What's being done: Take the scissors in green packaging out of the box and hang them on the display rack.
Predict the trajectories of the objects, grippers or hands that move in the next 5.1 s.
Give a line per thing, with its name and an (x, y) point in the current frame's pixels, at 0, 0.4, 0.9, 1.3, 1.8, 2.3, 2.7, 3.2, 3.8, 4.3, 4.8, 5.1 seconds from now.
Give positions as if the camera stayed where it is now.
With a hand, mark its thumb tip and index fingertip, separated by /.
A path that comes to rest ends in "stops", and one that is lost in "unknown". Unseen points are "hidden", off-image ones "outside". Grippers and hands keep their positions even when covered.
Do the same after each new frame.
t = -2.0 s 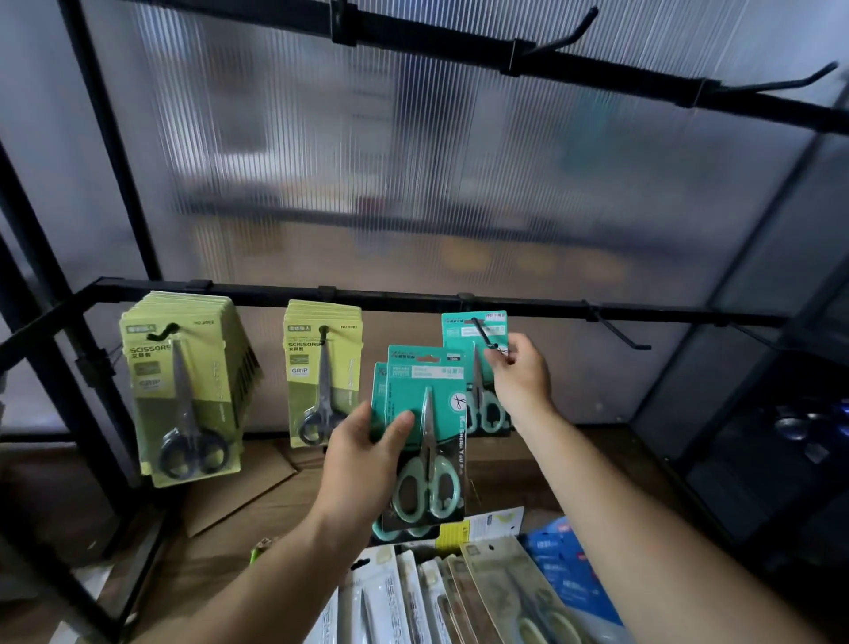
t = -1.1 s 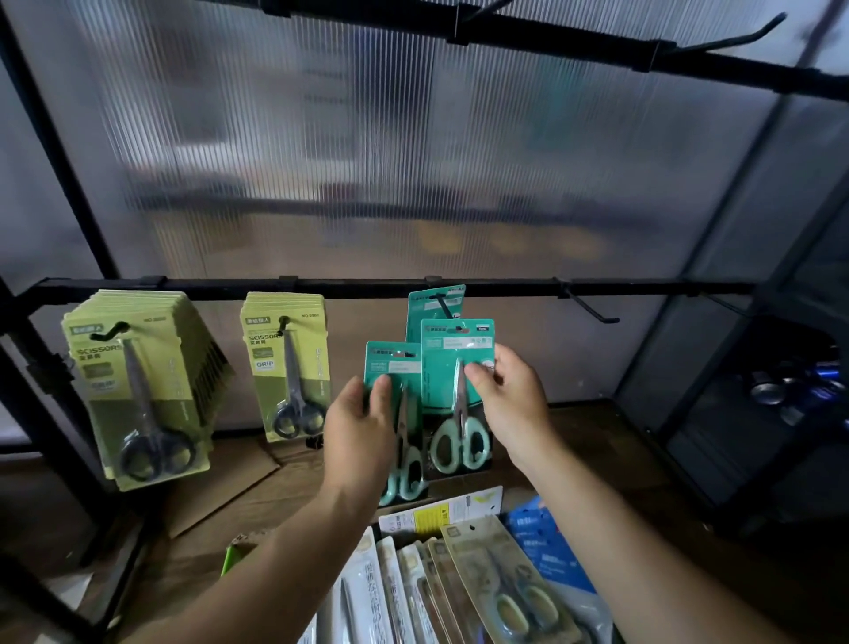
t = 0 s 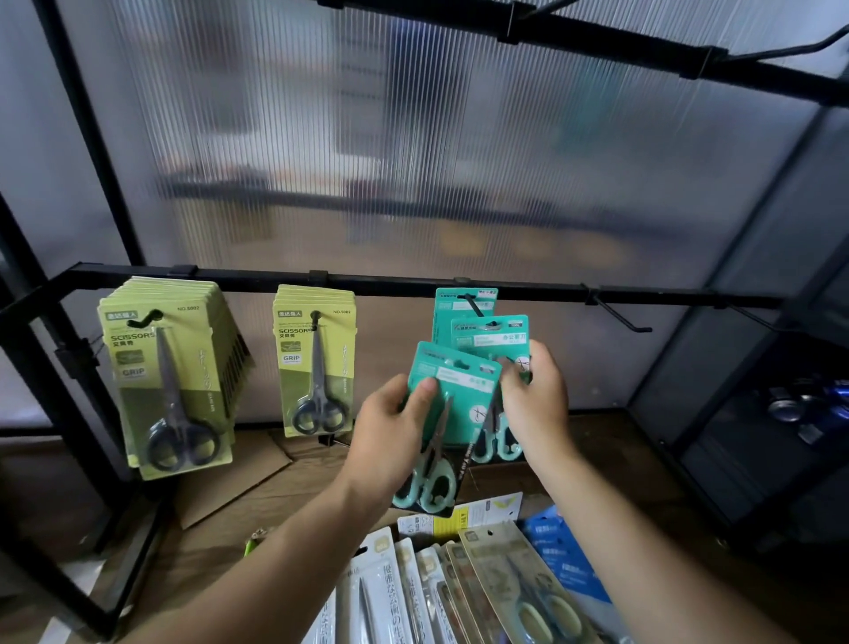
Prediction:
scissors in teal-green pack: (496, 378) (480, 356) (494, 349) (503, 365) (481, 355) (465, 322) (469, 317) (469, 317) (469, 317) (469, 317) hidden hidden
scissors in teal-green pack: (446, 426) (457, 422) (478, 412) (481, 424) (465, 413) (476, 399) (486, 388) (489, 391) (492, 389) (476, 372) (464, 334) (464, 341)
left hand: (429, 379)/(443, 388) (447, 385)/(465, 385) (465, 376)/(484, 376) (467, 382)/(486, 384) (451, 376)/(465, 378) (457, 361)/(472, 368) (468, 349)/(482, 354) (472, 347)/(483, 360) (476, 345)/(481, 361) (459, 332)/(462, 343) (463, 352)/(441, 306) (456, 444)/(439, 399)
right hand: (501, 359)/(502, 347) (492, 357)/(481, 350) (517, 335)/(508, 329) (509, 338)/(501, 335) (489, 331)/(486, 328) (475, 301)/(490, 305) (532, 321)/(508, 334) (506, 345)/(508, 336) (505, 328)/(499, 336) (493, 344)/(499, 335) (483, 319)/(500, 310) (492, 405)/(508, 394)

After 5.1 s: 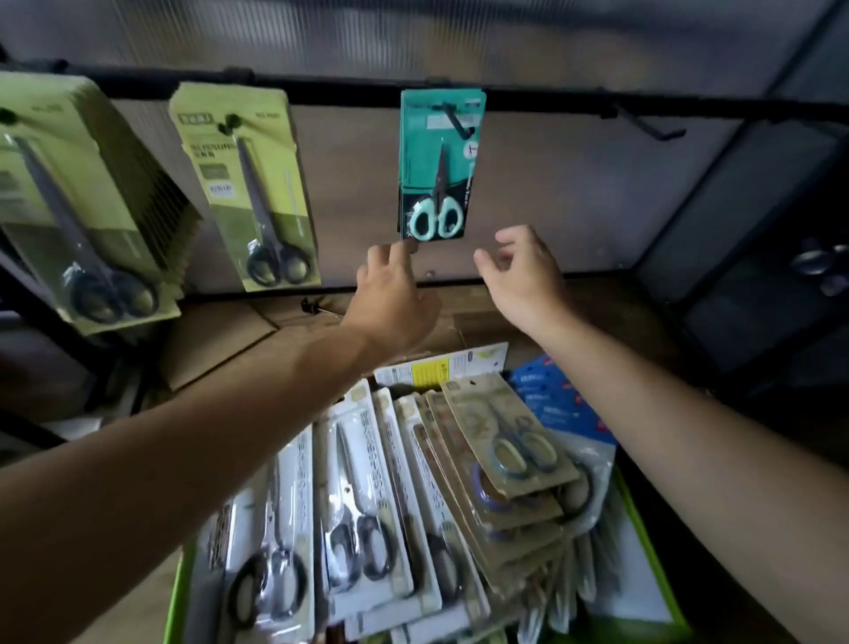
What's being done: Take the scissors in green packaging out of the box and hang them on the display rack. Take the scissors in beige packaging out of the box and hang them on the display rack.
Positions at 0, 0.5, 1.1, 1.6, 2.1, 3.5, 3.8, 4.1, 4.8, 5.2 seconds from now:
purple-handled scissors in beige pack: (480, 465) (480, 465) (482, 456) (421, 436) (407, 438) (536, 303) (538, 303) (597, 258) (642, 206) (608, 157)
purple-handled scissors in beige pack: (471, 491) (471, 491) (472, 488) (397, 489) (374, 491) (482, 319) (485, 313) (547, 275) (637, 227) (665, 207)
purple-handled scissors in beige pack: (464, 515) (464, 515) (462, 513) (365, 489) (339, 494) (450, 297) (444, 276) (485, 240) (534, 221) (551, 213)
grey-blue-handled scissors in beige pack: (508, 433) (512, 458) (528, 464) (479, 435) (496, 447) (542, 383) stops
left hand: (430, 291)/(412, 244) (429, 420)/(429, 435) (451, 428)/(453, 420) (389, 414)/(409, 390) (365, 410)/(373, 395) (485, 282)/(501, 272) (491, 267)/(502, 266) (535, 241)/(541, 238) (580, 210)/(580, 198) (602, 204)/(597, 187)
right hand: (475, 250)/(496, 240) (474, 438)/(510, 425) (502, 437)/(514, 403) (474, 396)/(469, 386) (496, 412)/(477, 398) (522, 290)/(520, 270) (515, 290)/(527, 268) (580, 242)/(604, 207) (630, 196)/(663, 150) (603, 166)/(644, 134)

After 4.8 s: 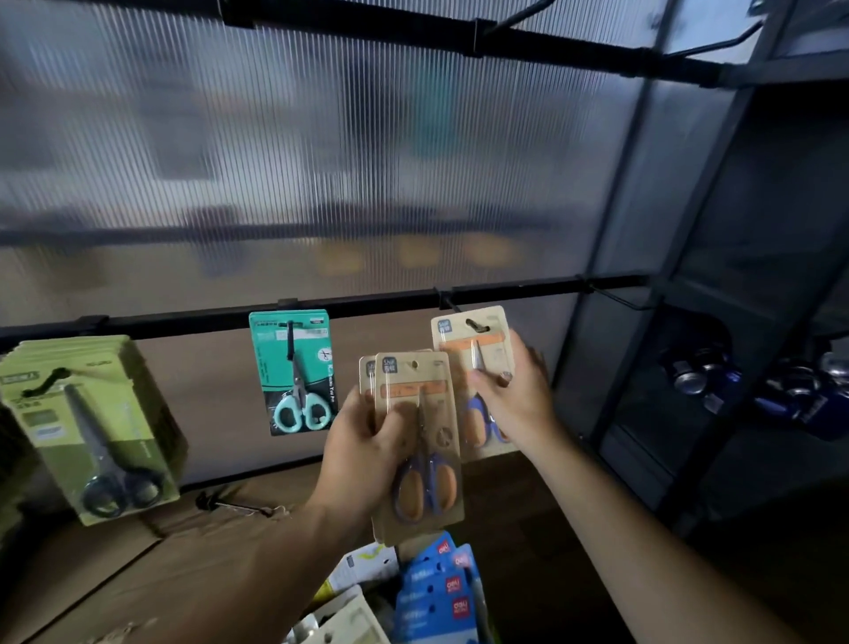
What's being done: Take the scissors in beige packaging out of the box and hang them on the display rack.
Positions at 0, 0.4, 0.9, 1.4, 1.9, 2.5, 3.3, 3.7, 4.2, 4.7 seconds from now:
purple-handled scissors in beige pack: (479, 382) (451, 338) (449, 324) (449, 324) (449, 324) hidden hidden hidden hidden hidden
purple-handled scissors in beige pack: (421, 440) (425, 422) (506, 420) (497, 394) (458, 335) (453, 322) (453, 322) (453, 322) hidden hidden
purple-handled scissors in beige pack: (370, 418) (381, 411) (434, 427) (409, 433) (425, 417) (474, 417) (488, 397) (463, 363) (450, 347) (450, 347)
grey-blue-handled scissors in beige pack: (348, 627) (348, 627) (348, 627) (348, 627) (348, 627) (348, 627) (348, 627) (348, 627) (348, 627) outside
left hand: (406, 405)/(408, 392) (419, 400)/(420, 382) (456, 388)/(459, 376) (389, 376)/(399, 380) (412, 373)/(422, 379) (450, 388)/(455, 370) (472, 382)/(466, 344) (451, 371)/(439, 335) (407, 449)/(390, 407) outside/(314, 623)
right hand: (473, 372)/(492, 331) (452, 344)/(483, 313) (479, 387)/(490, 347) (480, 364)/(498, 325) (453, 334)/(488, 295) (471, 396)/(479, 360) (494, 369)/(504, 335) (466, 340)/(495, 314) (436, 426)/(451, 401) outside/(365, 638)

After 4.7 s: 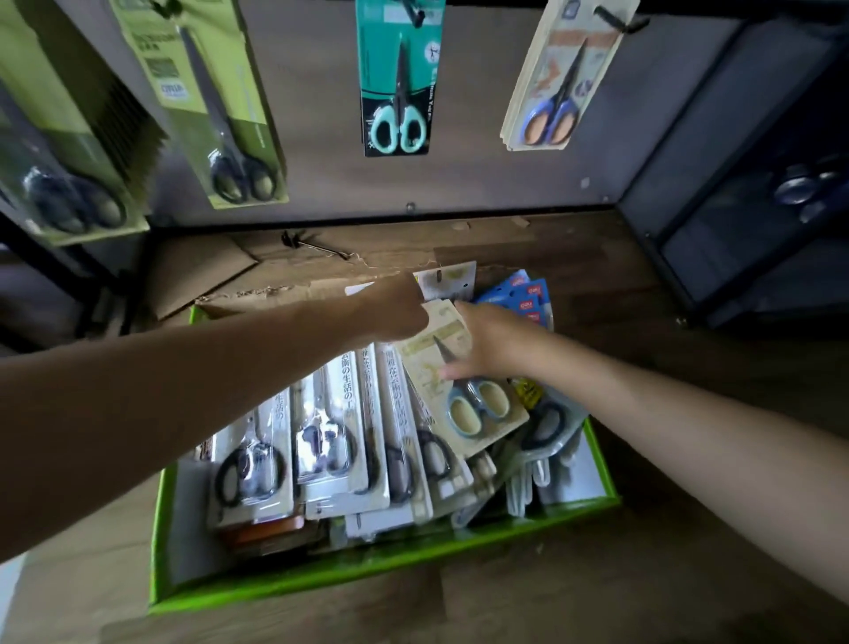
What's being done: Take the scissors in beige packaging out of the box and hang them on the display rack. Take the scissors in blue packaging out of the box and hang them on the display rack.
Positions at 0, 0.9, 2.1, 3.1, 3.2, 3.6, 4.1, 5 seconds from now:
grey-blue-handled scissors in beige pack: (459, 378) (541, 214) (840, 101) (741, 68) (733, 76) stops
left hand: (409, 315)/(413, 307) (507, 211)/(504, 211) outside (768, 105)/(758, 79) (764, 109)/(745, 64) (603, 212)/(600, 146) (486, 321)/(489, 270) (505, 363)/(502, 336)
right hand: (433, 378)/(450, 327) (557, 190)/(557, 173) outside/(848, 55) (775, 60)/(795, 55) (756, 77)/(784, 75) (597, 189)/(616, 162) (503, 342)/(514, 300) (534, 335)/(535, 302)

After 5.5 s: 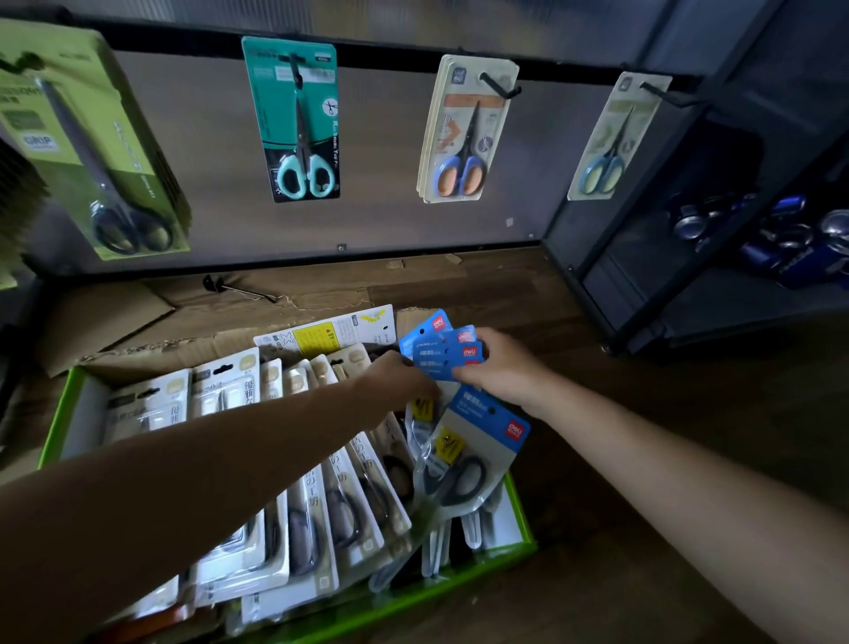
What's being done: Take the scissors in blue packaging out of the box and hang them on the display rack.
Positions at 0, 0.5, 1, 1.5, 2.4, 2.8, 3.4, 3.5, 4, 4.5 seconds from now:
scissors in blue-topped clear pack: (464, 461) (460, 451) (436, 343) (313, 270) outside hidden hidden hidden hidden hidden
scissors in blue-topped clear pack: (440, 378) (443, 386) (381, 305) (227, 246) outside hidden hidden hidden hidden hidden
left hand: (437, 396)/(434, 380) (457, 407)/(457, 374) (431, 313)/(431, 290) (261, 248)/(284, 231) outside unknown
right hand: (449, 370)/(451, 342) (453, 398)/(454, 337) (450, 303)/(447, 286) (281, 261)/(300, 221) outside unknown

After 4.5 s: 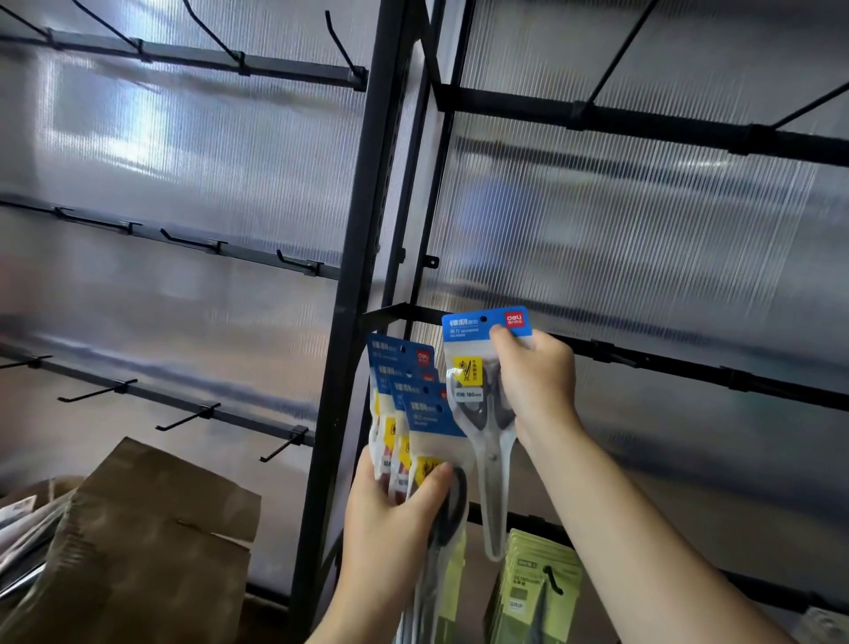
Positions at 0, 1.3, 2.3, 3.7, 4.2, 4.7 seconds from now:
scissors in blue-topped clear pack: (486, 401) (481, 379) hidden hidden hidden hidden
scissors in blue-topped clear pack: (435, 489) (467, 517) (488, 397) (484, 368) hidden hidden
scissors in blue-topped clear pack: (405, 442) (416, 470) (436, 472) (456, 473) (493, 397) (488, 395)
scissors in blue-topped clear pack: (387, 425) (393, 451) (403, 436) (406, 453) (429, 466) (417, 462)
scissors in blue-topped clear pack: (378, 389) (383, 427) (392, 406) (393, 415) (398, 410) (379, 407)
left hand: (451, 472)/(418, 428) (471, 491)/(457, 458) (448, 453)/(443, 434) (462, 468)/(454, 441) (433, 443)/(453, 432) (412, 441)/(421, 426)
right hand: (499, 328)/(495, 351) (459, 462)/(490, 421) (499, 339)/(501, 338) (452, 427)/(477, 411) (510, 332)/(516, 332) (505, 332)/(506, 343)

